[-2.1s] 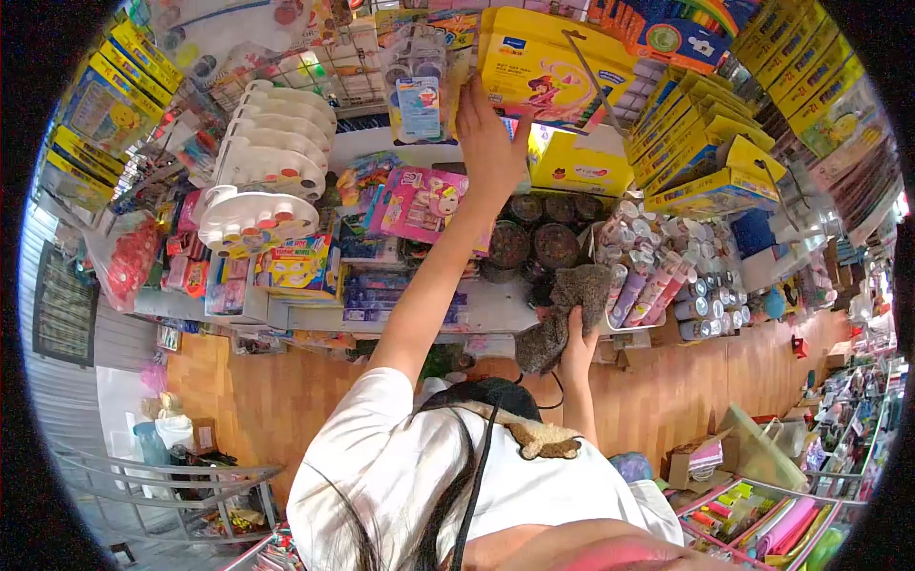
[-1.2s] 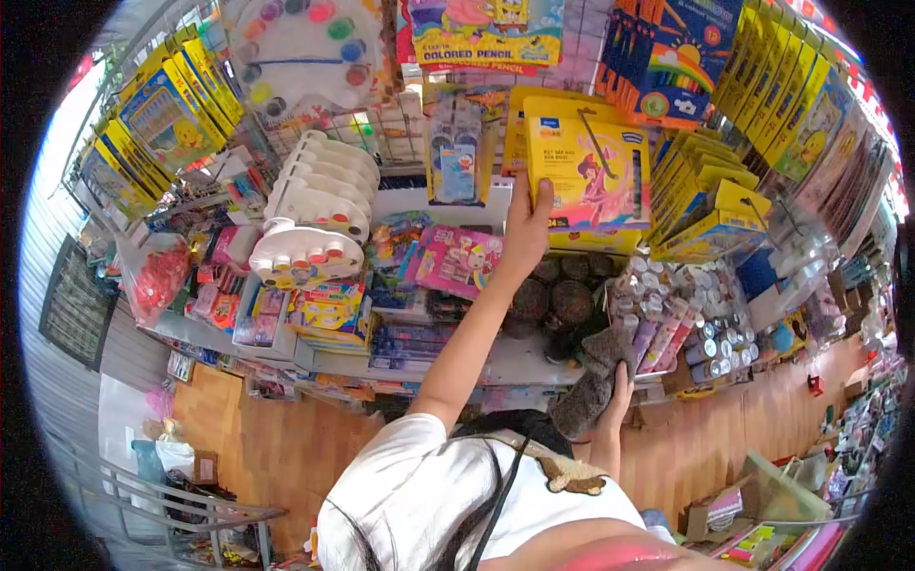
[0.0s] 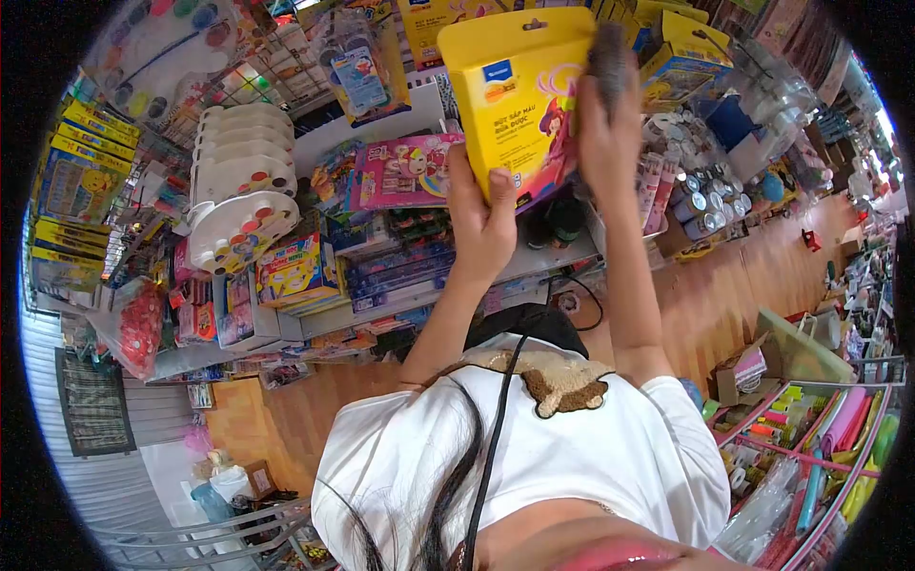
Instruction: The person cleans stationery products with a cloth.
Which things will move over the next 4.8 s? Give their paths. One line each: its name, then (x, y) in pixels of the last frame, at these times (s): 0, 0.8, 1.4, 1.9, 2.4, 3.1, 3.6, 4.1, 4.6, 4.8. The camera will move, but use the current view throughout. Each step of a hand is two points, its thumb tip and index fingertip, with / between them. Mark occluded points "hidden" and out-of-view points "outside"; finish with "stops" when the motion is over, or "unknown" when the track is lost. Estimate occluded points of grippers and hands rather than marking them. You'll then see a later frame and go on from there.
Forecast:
yellow crayon box: (526, 111) (527, 102) (526, 103) (539, 106) (544, 105) (537, 104) (520, 109) (518, 111) (522, 106) (521, 114)
grey cleaning cloth: (605, 79) (485, 108) (527, 82) (516, 115) (534, 152) (534, 151) (591, 115) (596, 51) (541, 84) (600, 65)
left hand: (496, 166)/(485, 140) (463, 163)/(470, 139) (465, 160)/(461, 131) (447, 161)/(481, 128) (471, 159)/(480, 138) (471, 154)/(483, 139) (467, 157)/(467, 153) (454, 161)/(455, 150) (439, 155)/(465, 149) (446, 153)/(479, 152)
right hand: (593, 89)/(610, 60) (492, 144)/(468, 96) (516, 121)/(516, 75) (491, 161)/(493, 112) (516, 196)/(516, 143) (521, 201)/(512, 144) (585, 142)/(597, 99) (582, 85)/(588, 46) (508, 99)/(511, 62) (583, 64)/(591, 47)

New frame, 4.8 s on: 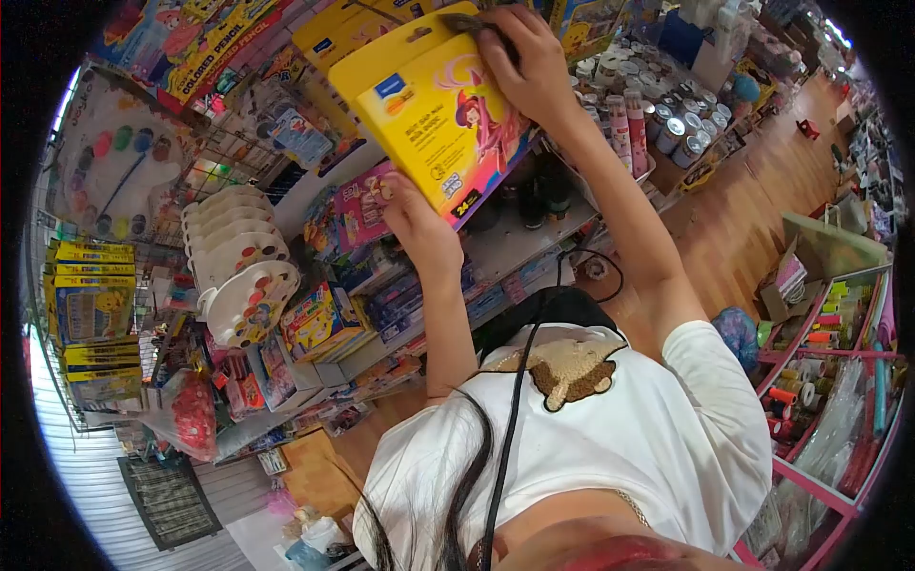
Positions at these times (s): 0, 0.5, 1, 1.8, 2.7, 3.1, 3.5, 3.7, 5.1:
yellow crayon box: (436, 114) (439, 105) (449, 87) (454, 93) (448, 106) (448, 98) (457, 92) (459, 97) (429, 111)
grey cleaning cloth: (489, 36) (400, 79) (336, 129) (407, 90) (376, 107) (444, 73) (374, 80) (409, 29) (461, 47)
left hand: (379, 180)/(415, 164) (381, 174)/(420, 166) (390, 178)/(428, 187) (419, 166)/(441, 165) (396, 175)/(430, 187) (395, 169)/(427, 179) (394, 167)/(430, 180) (397, 172)/(430, 180) (432, 167)/(438, 159)
right hand: (472, 43)/(473, 23) (409, 111)/(376, 84) (360, 168)/(311, 143) (415, 107)/(390, 70) (390, 122)/(362, 92) (462, 92)/(432, 73) (407, 106)/(371, 98) (419, 60)/(383, 45) (474, 63)/(471, 22)

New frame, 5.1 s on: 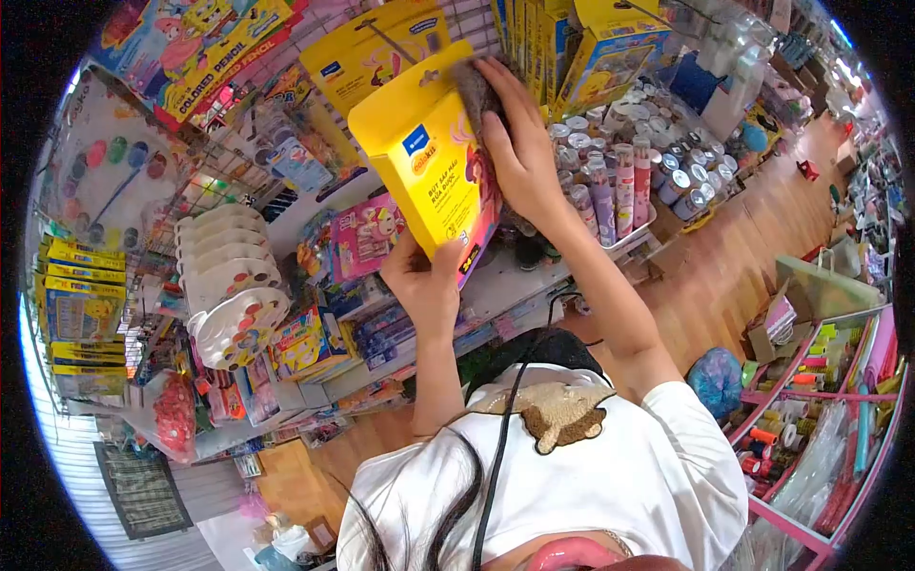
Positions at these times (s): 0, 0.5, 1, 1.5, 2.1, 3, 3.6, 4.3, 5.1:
yellow crayon box: (436, 160) (434, 164) (426, 160) (435, 163) (443, 154) (444, 115) (460, 105) (442, 132) (437, 133)
grey cleaning cloth: (478, 97) (542, 225) (540, 153) (545, 226) (548, 271) (365, 261) (390, 148) (409, 235) (329, 249)
left hand: (435, 235)/(441, 219) (353, 216)/(371, 203) (355, 213)/(372, 200) (349, 208)/(371, 197) (370, 217)/(383, 193) (352, 289)/(353, 270) (332, 118)/(325, 121) (368, 250)/(376, 218) (305, 252)/(300, 221)
right hand: (489, 118)/(491, 69) (542, 183)/(536, 171) (528, 91)/(514, 89) (552, 198)/(537, 180) (572, 233)/(547, 227) (546, 206)/(546, 179) (501, 142)/(515, 109) (496, 153)/(491, 145) (483, 172)/(467, 160)

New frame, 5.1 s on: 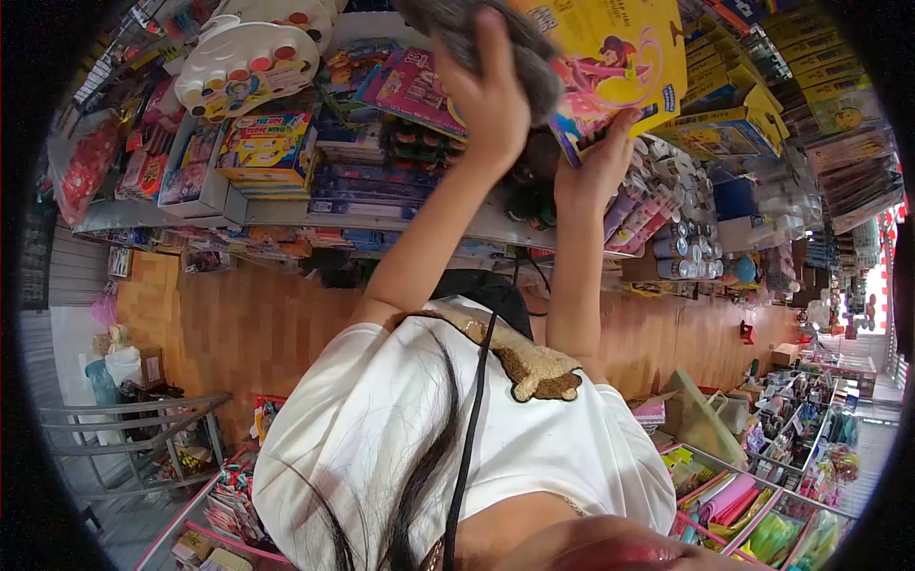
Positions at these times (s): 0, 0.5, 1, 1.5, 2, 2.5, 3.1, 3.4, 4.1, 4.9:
yellow crayon box: (603, 60) (590, 56) (604, 41) (641, 70) (653, 75) (646, 68) (639, 79) (641, 64) (648, 72) (643, 73)
grey cleaning cloth: (486, 43) (542, 116) (503, 68) (571, 154) (662, 53) (613, 64) (628, 46) (619, 85) (621, 92) (656, 88)
left hand: (491, 19)/(467, 4) (568, 113)/(553, 91) (556, 84)/(522, 46) (595, 180)/(605, 138) (685, 77)/(678, 61) (649, 101)/(645, 79) (631, 31)/(639, 26) (634, 123)/(636, 85) (639, 106)/(642, 94) (659, 107)/(662, 83)
right hand: (645, 114)/(618, 96) (642, 108)/(614, 95) (607, 100)/(601, 89) (636, 108)/(663, 86) (630, 135)/(667, 114) (652, 130)/(653, 111) (666, 126)/(648, 101) (662, 115)/(648, 86) (669, 122)/(651, 94) (675, 117)/(653, 90)

